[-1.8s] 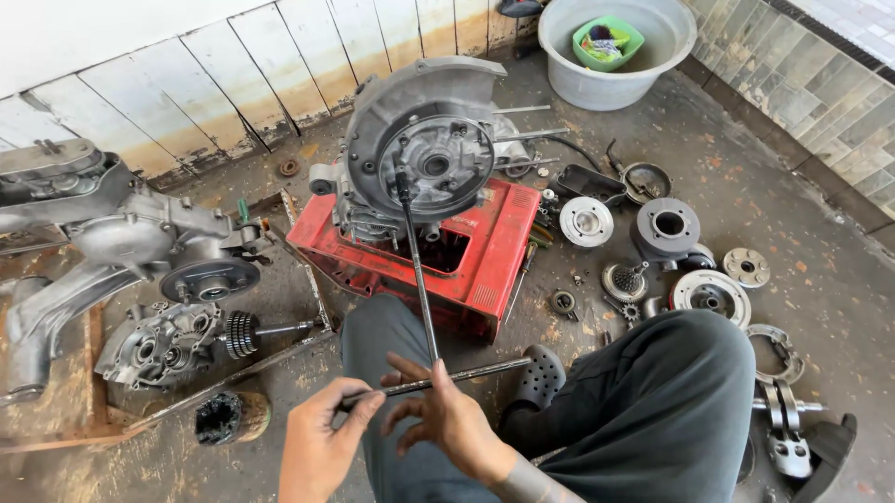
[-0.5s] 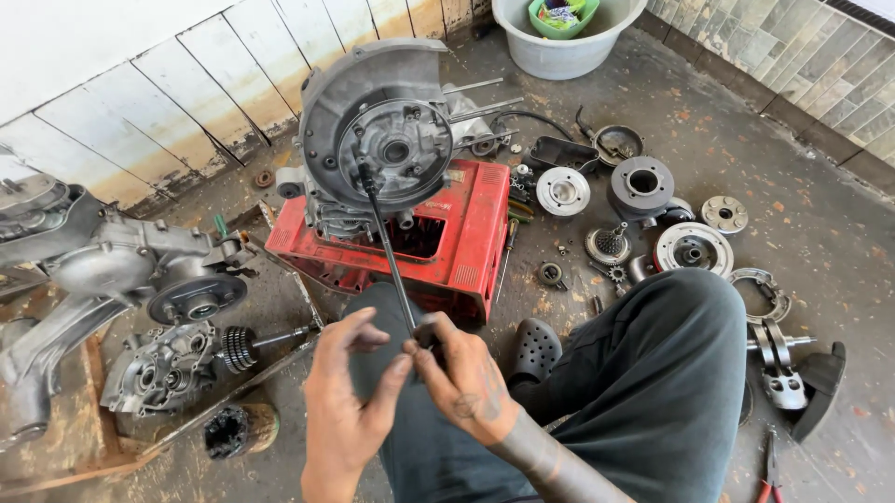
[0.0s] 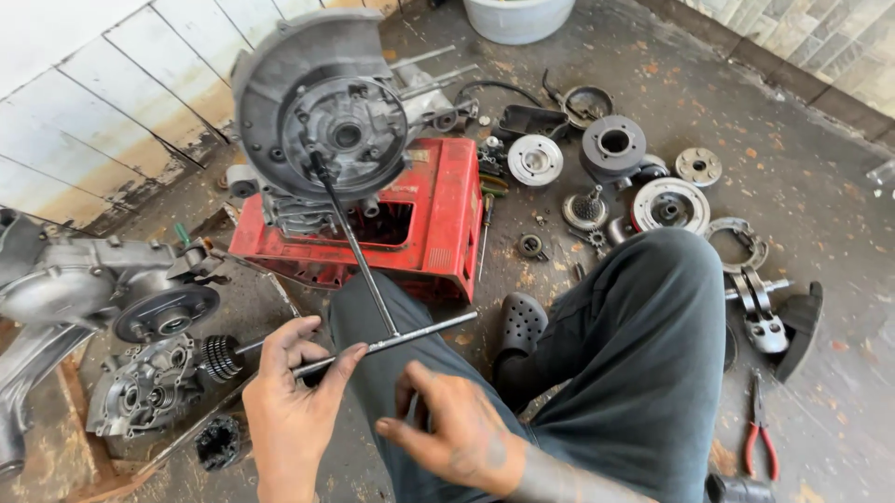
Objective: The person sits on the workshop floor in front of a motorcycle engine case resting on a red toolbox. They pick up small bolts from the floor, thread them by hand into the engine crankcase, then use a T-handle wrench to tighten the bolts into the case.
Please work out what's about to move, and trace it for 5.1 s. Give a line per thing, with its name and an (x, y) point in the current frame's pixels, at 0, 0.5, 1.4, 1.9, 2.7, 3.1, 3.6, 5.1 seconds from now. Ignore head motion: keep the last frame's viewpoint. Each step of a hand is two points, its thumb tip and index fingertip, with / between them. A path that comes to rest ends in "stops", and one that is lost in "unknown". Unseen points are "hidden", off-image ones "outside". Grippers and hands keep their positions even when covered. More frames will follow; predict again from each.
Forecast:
T-handle socket wrench: (362, 265) (369, 268) (360, 263) (351, 256) (373, 249) (369, 278) (382, 225) (390, 220)
left hand: (359, 355)/(317, 326) (335, 372)/(315, 327) (314, 370)/(294, 332) (314, 377)/(299, 353) (301, 165)/(281, 151) (296, 164)/(272, 145) (314, 185)/(326, 181) (357, 188)/(371, 179)
right hand: (388, 409)/(401, 388) (378, 349)/(409, 347) (383, 340)/(385, 343) (369, 351)/(371, 303) (390, 317)/(389, 284) (400, 350)/(393, 310) (435, 311)/(425, 261) (434, 342)/(413, 334)

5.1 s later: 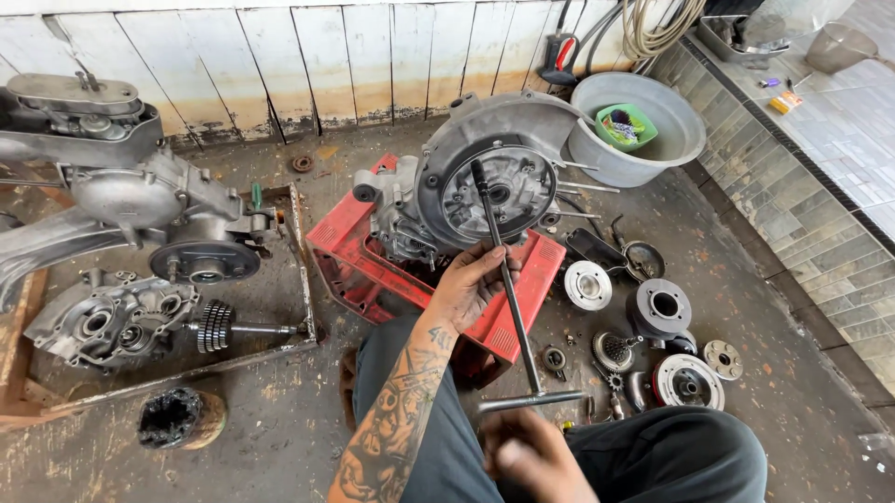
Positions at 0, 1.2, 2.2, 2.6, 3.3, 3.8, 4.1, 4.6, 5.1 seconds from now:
T-handle socket wrench: (509, 291) (513, 297) (501, 304) (503, 308) (488, 312) (512, 308) (499, 302) (502, 303) (506, 296)
left hand: (496, 252)/(508, 249) (497, 274)/(503, 269) (480, 285)/(497, 275) (477, 285)/(486, 285) (458, 292)/(465, 295) (484, 286)/(498, 283) (489, 291)/(498, 274) (479, 280)/(497, 269) (479, 276)/(491, 268)
right hand: (527, 424)/(498, 406) (541, 390)/(544, 388) (547, 424)/(525, 459) (533, 427)/(554, 398) (531, 436)/(561, 413) (544, 407)/(539, 369) (556, 438)/(540, 421) (551, 395)/(487, 395) (518, 392)/(539, 335)

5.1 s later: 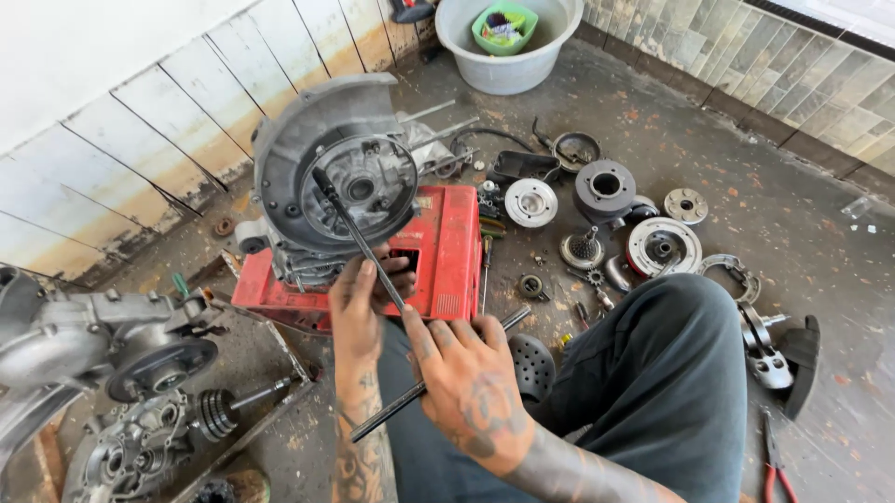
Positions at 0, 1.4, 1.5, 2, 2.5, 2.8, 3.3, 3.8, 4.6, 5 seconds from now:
T-handle socket wrench: (382, 274) (418, 305) (443, 303) (455, 296) (445, 289) (442, 286) (455, 286) (453, 282) (463, 265) (469, 284)
left hand: (357, 263)/(370, 247) (308, 191)/(260, 167) (313, 195)/(257, 169) (406, 276)/(401, 270) (428, 281)/(421, 262) (426, 280)/(419, 259) (445, 287)/(454, 273) (440, 274)/(444, 270) (283, 160)/(279, 152) (294, 171)/(291, 165)
right hand: (419, 366)/(410, 304) (482, 389)/(470, 350) (505, 393)/(494, 355) (502, 367)/(496, 332) (485, 361)/(477, 330) (477, 371)/(472, 331) (503, 340)/(464, 335) (485, 385)/(511, 334) (537, 291)/(495, 284) (532, 316)/(497, 335)

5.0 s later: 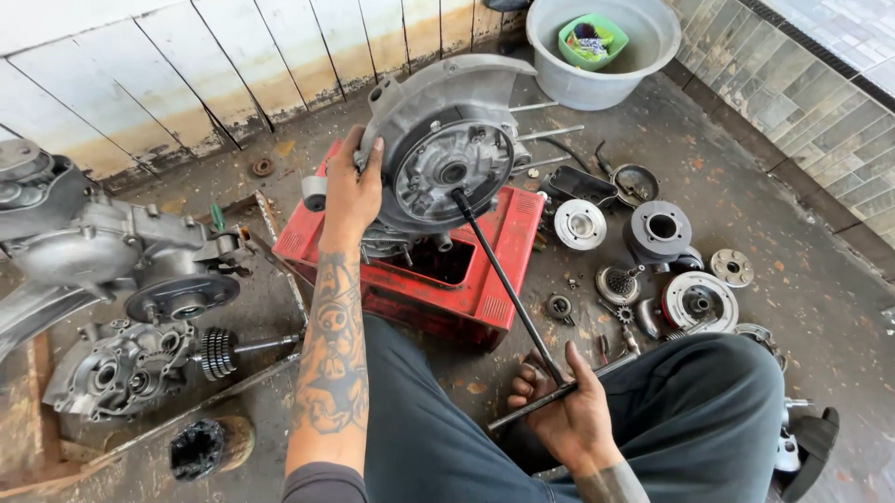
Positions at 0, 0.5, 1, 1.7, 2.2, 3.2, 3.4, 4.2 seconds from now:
T-handle socket wrench: (513, 295) (503, 298) (494, 302) (498, 305) (498, 306) (488, 303) (486, 304) (494, 296)
left hand: (380, 144)/(376, 137) (376, 148)/(363, 136) (370, 155)/(350, 146) (379, 164)/(360, 154) (384, 166)/(371, 148) (382, 167)/(368, 161) stops
right hand: (574, 343)/(535, 353) (549, 426)/(541, 418) (526, 384)/(518, 328) (571, 427)/(549, 422) (530, 396)/(513, 406) (528, 375)/(507, 386) (534, 373)/(510, 380) (522, 396)/(529, 383)

